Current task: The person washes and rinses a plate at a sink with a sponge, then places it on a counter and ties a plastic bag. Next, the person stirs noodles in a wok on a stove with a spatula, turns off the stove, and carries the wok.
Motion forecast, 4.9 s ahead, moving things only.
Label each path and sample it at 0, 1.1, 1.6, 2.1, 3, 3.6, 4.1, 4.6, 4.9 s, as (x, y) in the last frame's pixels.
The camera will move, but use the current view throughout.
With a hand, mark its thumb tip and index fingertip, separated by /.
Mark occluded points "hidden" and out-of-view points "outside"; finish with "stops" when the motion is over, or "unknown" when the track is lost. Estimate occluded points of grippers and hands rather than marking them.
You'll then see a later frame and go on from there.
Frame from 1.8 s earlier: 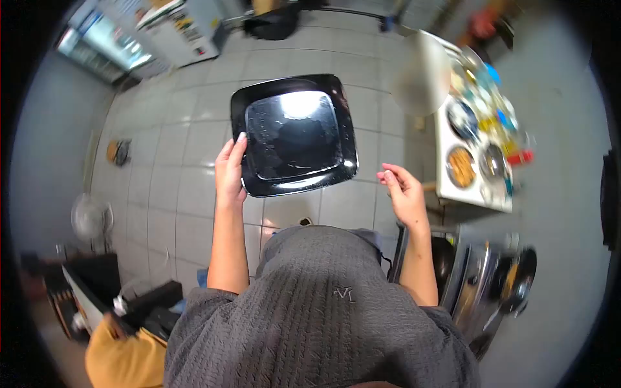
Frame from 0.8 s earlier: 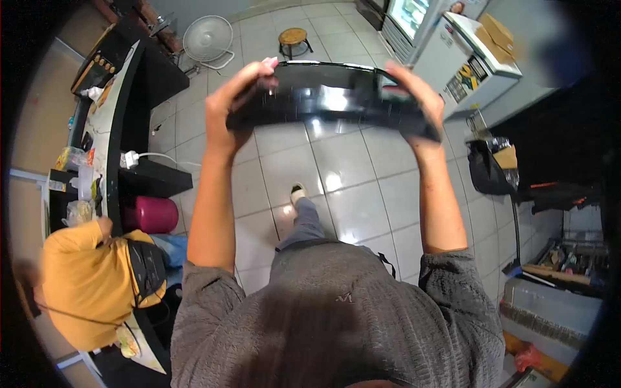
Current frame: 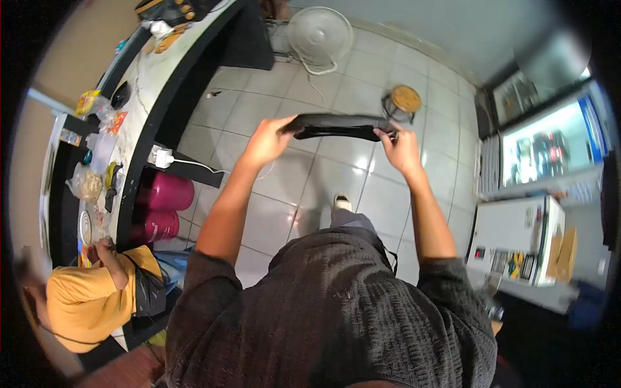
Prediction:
black square plate: (339, 126) (176, 49) (148, 64) (138, 72) (129, 74) stops
clear plastic bag of chilies: (114, 120) (114, 120) (114, 120) (114, 120) (107, 115) (149, 56) (153, 58) stops
left hand: (291, 132)/(301, 114) (162, 63)/(156, 65) (127, 81)/(135, 85) (118, 102)/(123, 98) (97, 104)/(99, 105) (134, 47)/(136, 48) (136, 63)/(138, 68) (144, 68)/(140, 65) (145, 58)/(144, 62)
right hand: (385, 134)/(383, 123) (192, 30)/(190, 29) (158, 46)/(157, 46) (147, 54)/(147, 53) (139, 55)/(139, 52) (149, 48)/(148, 51) (146, 50)/(150, 52) (144, 56)/(142, 60) (145, 56)/(143, 61)

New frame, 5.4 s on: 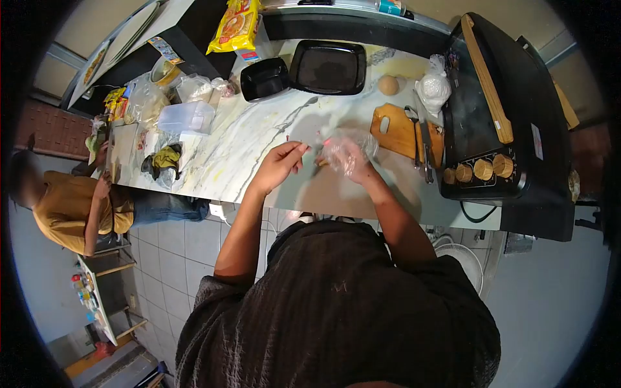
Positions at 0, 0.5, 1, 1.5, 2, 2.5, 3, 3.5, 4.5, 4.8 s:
left hand: (307, 156)/(312, 153) (325, 162)/(322, 151) (326, 161)/(323, 157) (325, 152)/(325, 157) (338, 162)/(339, 160) (335, 170)/(338, 159) (327, 155)/(316, 139) (324, 148)/(314, 142) (332, 160)/(330, 160) (329, 152)/(329, 151)
right hand: (332, 152)/(328, 140) (328, 153)/(319, 150) (335, 159)/(326, 152) (337, 157)/(335, 153) (340, 142)/(342, 144) (340, 161)/(338, 146) (336, 155)/(336, 147) (336, 151)/(338, 148) (341, 157)/(340, 145) (349, 150)/(342, 143)

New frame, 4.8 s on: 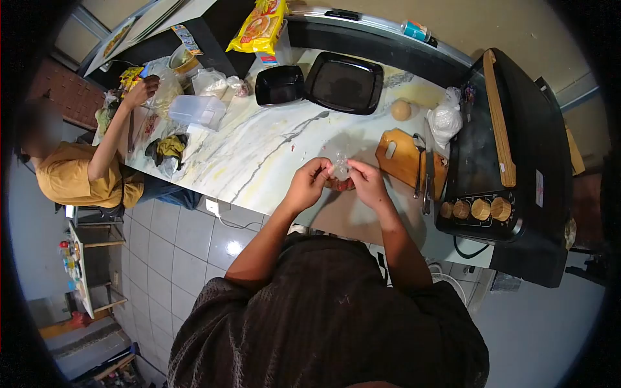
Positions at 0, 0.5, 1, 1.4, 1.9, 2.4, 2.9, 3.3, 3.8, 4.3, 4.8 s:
black square plate: (343, 83) (343, 83) (343, 83) (344, 85) (353, 98) (353, 98) hidden hidden hidden hidden hidden
clear plastic bag of chilies: (339, 177) (322, 169) (241, 114) (246, 96) (242, 99) (242, 99) hidden hidden hidden hidden hidden
left hand: (331, 170)/(331, 169) (315, 152)/(316, 149) (219, 93)/(220, 93) (248, 92)/(242, 82) (273, 102)/(271, 97) (344, 205)/(343, 205) (313, 383)/(316, 377) outside outside outside (99, 346)/(101, 345)
right hand: (351, 171)/(346, 163) (324, 170)/(326, 162) (329, 116)/(333, 116) (357, 112)/(353, 116) (363, 139)/(361, 141) (377, 290)/(383, 282) outside outside outside (119, 361)/(116, 357) (91, 319)/(90, 315)

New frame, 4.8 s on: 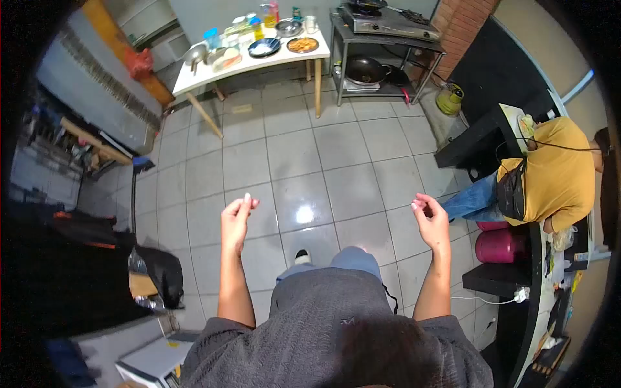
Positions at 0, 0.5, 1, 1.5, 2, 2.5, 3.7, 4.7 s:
slotted metal spatula: hidden (383, 6) (383, 6) (383, 6) outside outside outside outside
left hand: (251, 198)/(256, 202) (317, 70)/(315, 74) (344, 22)/(343, 26) outside stops
right hand: (415, 206)/(417, 197) (432, 102)/(434, 102) (413, 34)/(416, 34) (400, 7)/(403, 3) outside outside outside outside

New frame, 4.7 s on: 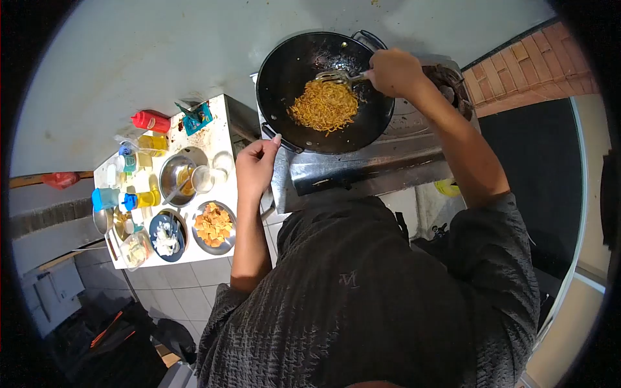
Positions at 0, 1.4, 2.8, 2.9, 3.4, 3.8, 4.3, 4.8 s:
slotted metal spatula: (344, 78) (315, 87) (351, 98) (366, 101) (369, 55) (347, 57) (332, 49) (336, 52)
right hand: (376, 67)/(382, 67) (344, 100)/(345, 99) (397, 116)/(388, 100) (414, 114)/(403, 98) (399, 64)/(400, 61) (371, 63)/(370, 62) (362, 49)/(359, 48) (371, 54)/(364, 51)

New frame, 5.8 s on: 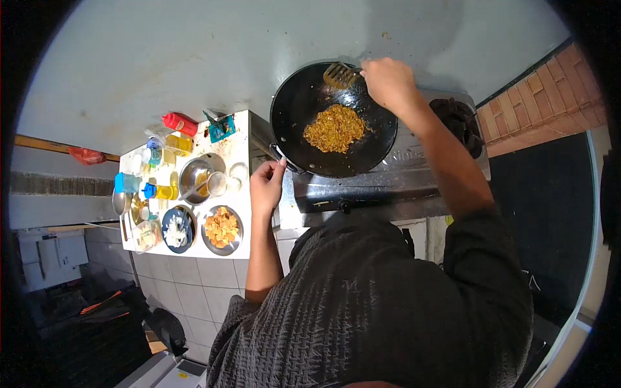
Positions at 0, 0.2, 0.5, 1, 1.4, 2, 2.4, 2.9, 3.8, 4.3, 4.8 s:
slotted metal spatula: (347, 74) (324, 101) (337, 73) (312, 94) (312, 108) (332, 88) (341, 106) (333, 111) (338, 108) (331, 108) (338, 82)
black wok with noodles: (334, 119) (334, 119) (333, 119) (332, 120) (332, 120) (332, 120) (332, 119) (325, 118) (321, 119) (316, 119) (312, 118)
left hand: (284, 161)/(284, 171) (283, 160)/(283, 171) (280, 161)/(281, 172) (277, 166)/(279, 176) (278, 177)/(281, 185) (281, 176)/(283, 186) (279, 163)/(281, 171) (282, 161)/(280, 173) (282, 161)/(281, 171) (281, 163)/(281, 173) (269, 172)/(270, 182)
right hand: (363, 76)/(367, 75) (351, 90)/(356, 90) (354, 75)/(358, 75) (341, 87)/(337, 79) (343, 94)/(334, 86) (364, 83)/(360, 78) (366, 101)/(375, 101) (358, 129)/(365, 127) (360, 111)/(370, 113) (348, 123)/(355, 124) (365, 92)/(373, 94)

